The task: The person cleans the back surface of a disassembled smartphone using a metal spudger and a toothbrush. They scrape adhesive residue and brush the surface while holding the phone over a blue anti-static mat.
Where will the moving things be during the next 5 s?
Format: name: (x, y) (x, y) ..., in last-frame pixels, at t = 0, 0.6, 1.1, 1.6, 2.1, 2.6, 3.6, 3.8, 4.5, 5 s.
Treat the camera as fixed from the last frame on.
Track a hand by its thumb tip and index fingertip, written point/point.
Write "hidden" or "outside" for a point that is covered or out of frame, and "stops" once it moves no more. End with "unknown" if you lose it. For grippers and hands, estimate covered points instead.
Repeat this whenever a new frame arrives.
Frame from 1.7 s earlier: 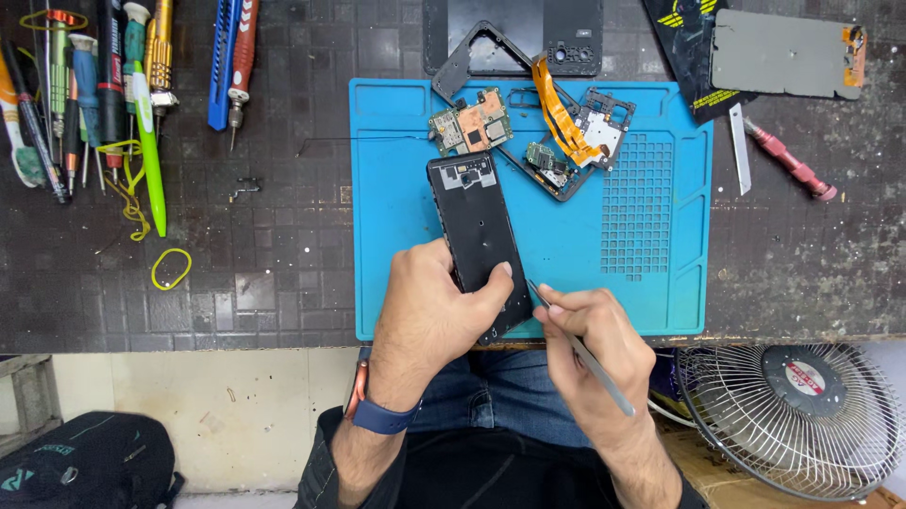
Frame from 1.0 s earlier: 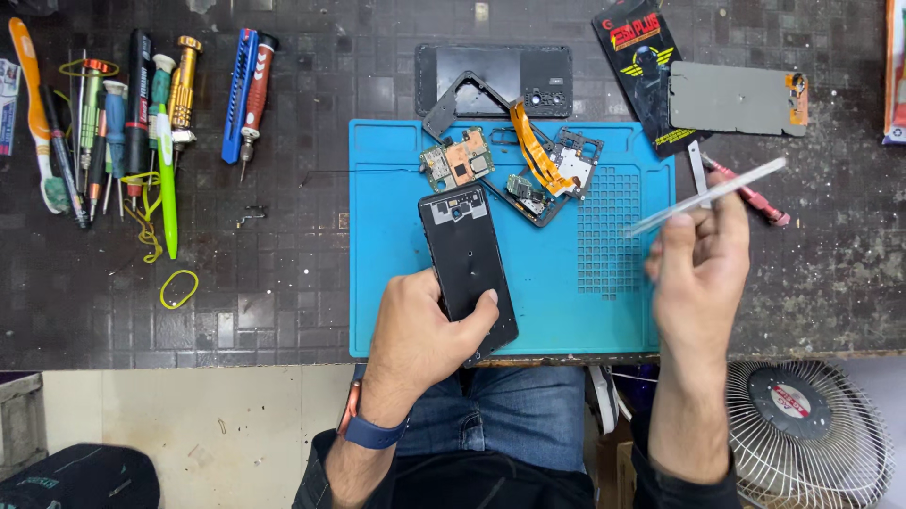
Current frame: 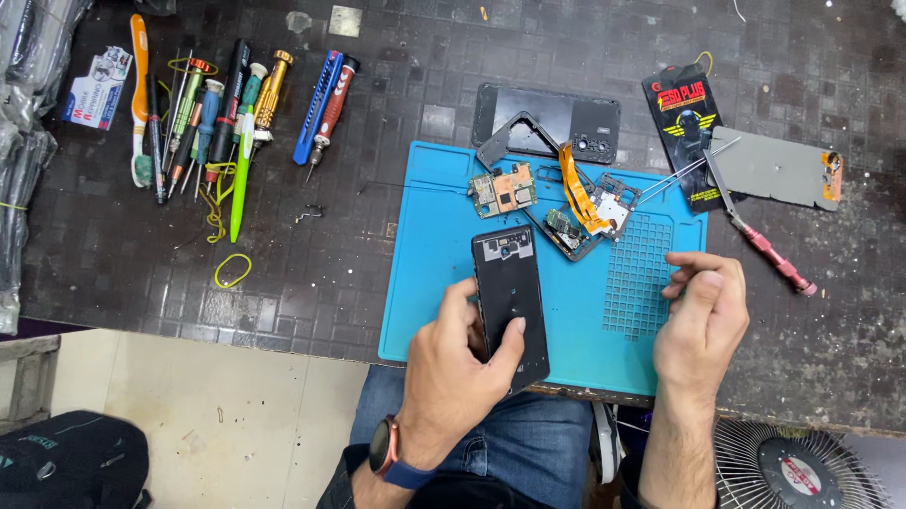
black smartphone chassis: (511, 304) (513, 305) (514, 305) (514, 305) (514, 305) (514, 305) (514, 305) (514, 305) (515, 326) (511, 338)
orange and white toothbrush: (140, 102) (140, 102) (140, 102) (147, 96) (142, 101) (258, 193) (592, 458) (583, 439) (565, 391) (598, 407)
left hand: (518, 323)/(485, 286) (510, 343)/(461, 283) (176, 216)/(142, 215) (140, 185)/(122, 184) (101, 180)/(101, 189) (86, 245)/(89, 242) (539, 426)/(541, 396) (530, 373)/(519, 326) (522, 286)/(481, 247) (510, 282)/(482, 273)
right hand: (714, 267)/(674, 262) (719, 268)/(672, 263) (718, 266)/(671, 263) (714, 267)/(672, 266) (714, 271)/(673, 269) (712, 281)/(689, 271) (643, 465)/(571, 488) (577, 463)/(561, 453) (556, 406)/(572, 337) (591, 440)/(595, 374)

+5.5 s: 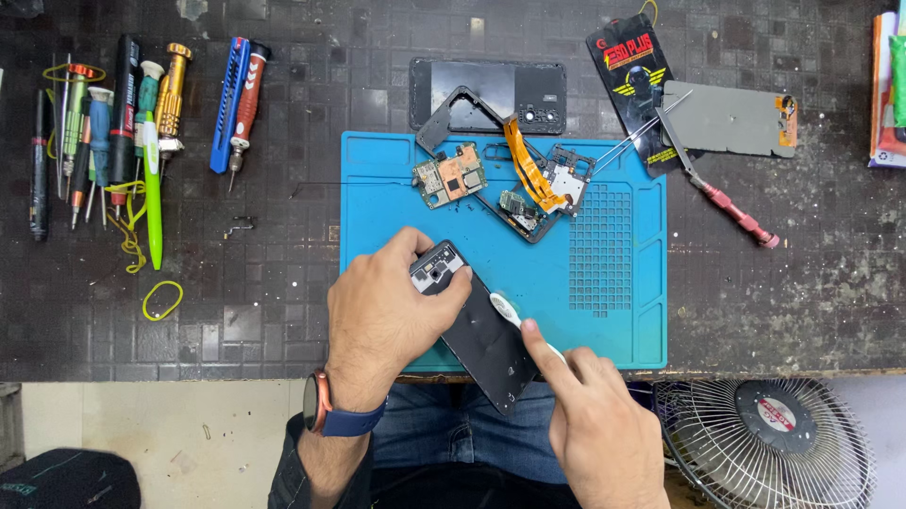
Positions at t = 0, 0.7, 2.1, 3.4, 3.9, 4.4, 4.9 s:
orange and white toothbrush: (552, 353) (536, 326) (526, 314) (520, 307) (529, 321) (540, 333) (543, 342)
left hand: (465, 270)/(435, 264) (460, 263)/(430, 263) (455, 262)/(428, 264) (455, 259)/(428, 261) (450, 250)/(434, 260) stops
right hand: (572, 395)/(528, 319) (556, 372)/(513, 292) (544, 354)/(501, 284) (536, 339)/(496, 264) (546, 366)/(507, 279) (555, 374)/(510, 287) (557, 382)/(513, 298)

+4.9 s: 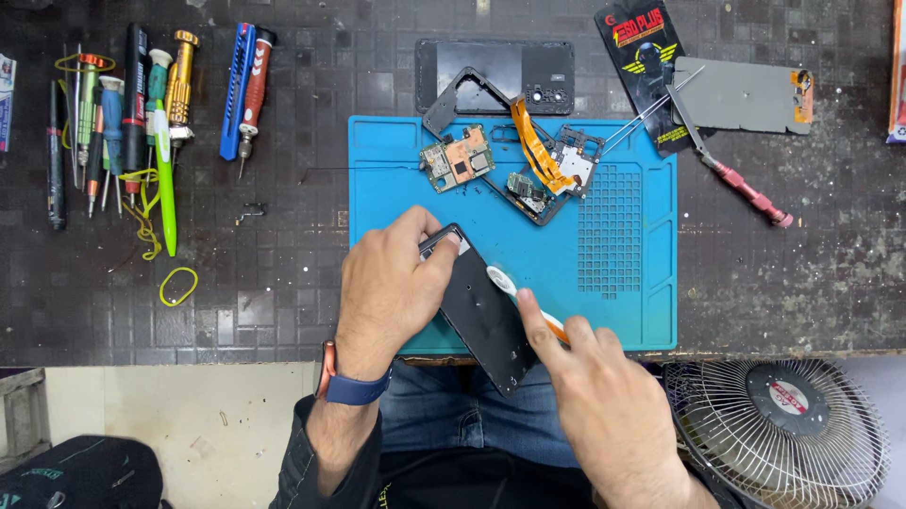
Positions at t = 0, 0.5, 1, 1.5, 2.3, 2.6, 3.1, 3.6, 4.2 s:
orange and white toothbrush: (552, 324) (547, 313) (536, 295) (539, 300) (572, 355) (570, 360) (572, 367) (559, 349) (586, 391)
right hand: (567, 364)/(520, 280) (565, 356)/(517, 271) (553, 344)/(510, 261) (552, 345)/(513, 264) (589, 405)/(547, 317) (581, 400)/(538, 307) (584, 409)/(544, 324) (572, 390)/(535, 305) (595, 424)/(561, 346)

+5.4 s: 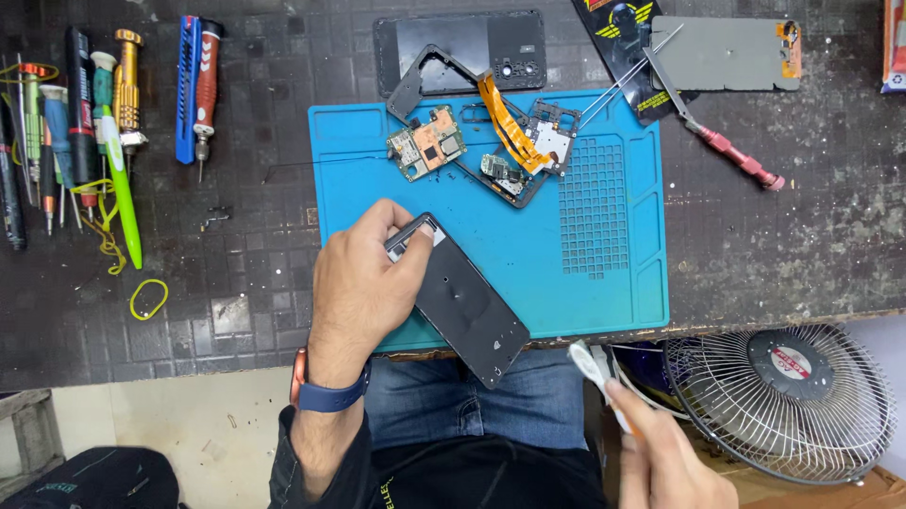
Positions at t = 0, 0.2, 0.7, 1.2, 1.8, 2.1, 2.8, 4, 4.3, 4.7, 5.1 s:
black smartphone chassis: (457, 300) (458, 299) (449, 299) (447, 290) (439, 268) (460, 322) (432, 296) (154, 410) (116, 464) (158, 398) (337, 302)
orange and white toothbrush: (620, 413) (598, 353) (530, 315) (587, 324) (592, 360) (614, 349) (597, 356) (367, 463) (581, 310) (553, 342) (487, 400)
left hand: (425, 226)/(414, 240) (428, 228)/(414, 240) (428, 230)/(416, 238) (416, 227)/(415, 231) (383, 297)/(343, 257) (410, 369)/(380, 297) (385, 353)/(392, 336) (216, 428)/(230, 396) (163, 452)/(174, 415) (171, 438)/(173, 396) (346, 330)/(352, 326)
right hand: (629, 426)/(618, 376) (586, 364)/(596, 334) (520, 322)/(529, 314) (570, 321)/(566, 321) (586, 365)/(558, 369) (638, 371)/(599, 385) (575, 370)/(561, 375) (433, 450)/(401, 407) (578, 349)/(593, 310) (541, 400)/(547, 357) (511, 438)/(499, 389)

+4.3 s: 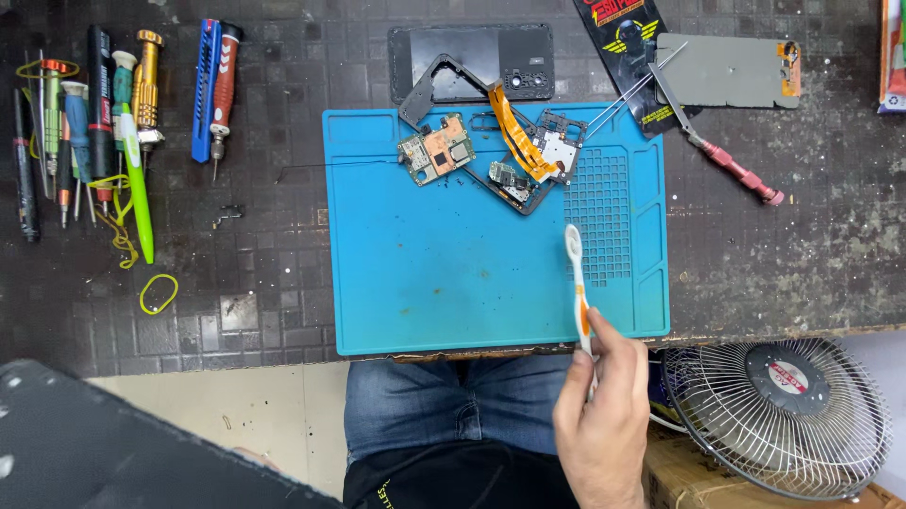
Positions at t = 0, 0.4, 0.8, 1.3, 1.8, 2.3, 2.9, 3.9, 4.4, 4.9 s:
black smartphone chassis: (120, 460) (163, 394) (344, 301) (437, 273) (439, 271) (444, 274) (437, 271) stops
orange and white toothbrush: (583, 314) (554, 346) (489, 403) (521, 375) (528, 374) (521, 379) (542, 356) (510, 314) (516, 331) (520, 341)
left hand: (167, 449)/(178, 413) (176, 434)/(178, 393) (352, 330)/(358, 326) (453, 291)/(438, 329) (451, 287)/(437, 324) (455, 291)/(438, 326) (456, 291)/(424, 256) (450, 275)/(427, 251) stops
right hand: (580, 353)/(596, 314) (542, 403)/(549, 360) (512, 442)/(501, 392) (542, 420)/(526, 356) (546, 418)/(522, 346) (533, 431)/(517, 350) (557, 407)/(544, 336) (524, 370)/(508, 304) (526, 390)/(508, 314) (529, 396)/(510, 320)

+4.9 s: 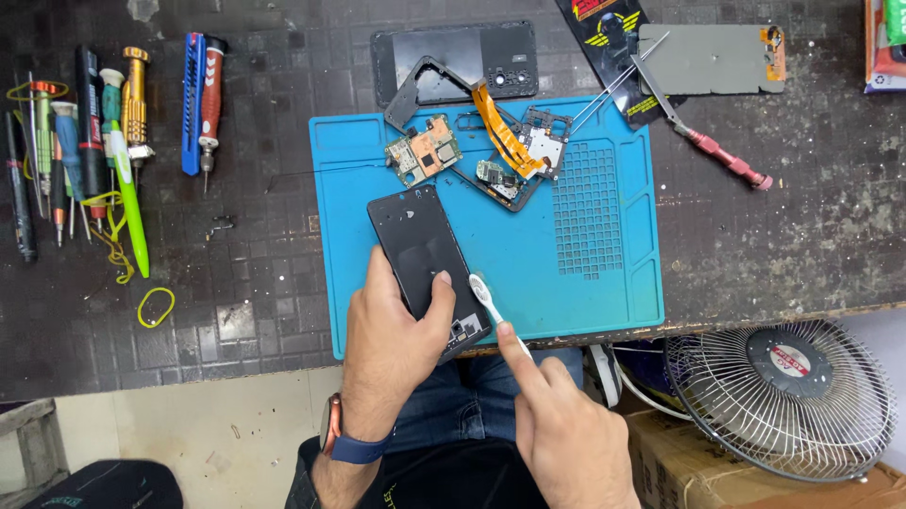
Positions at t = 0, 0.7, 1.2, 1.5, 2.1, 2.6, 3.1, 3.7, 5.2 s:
orange and white toothbrush: (515, 339) (538, 380) (522, 292) (523, 351) (535, 363) (534, 370) (523, 339) (503, 315) (538, 342)
right hand: (527, 394)/(505, 319) (565, 426)/(543, 356) (536, 346)/(536, 287) (536, 396)/(512, 324) (565, 424)/(520, 335) (568, 433)/(524, 347) (550, 402)/(508, 313) (524, 377)/(487, 288) (560, 400)/(539, 331)

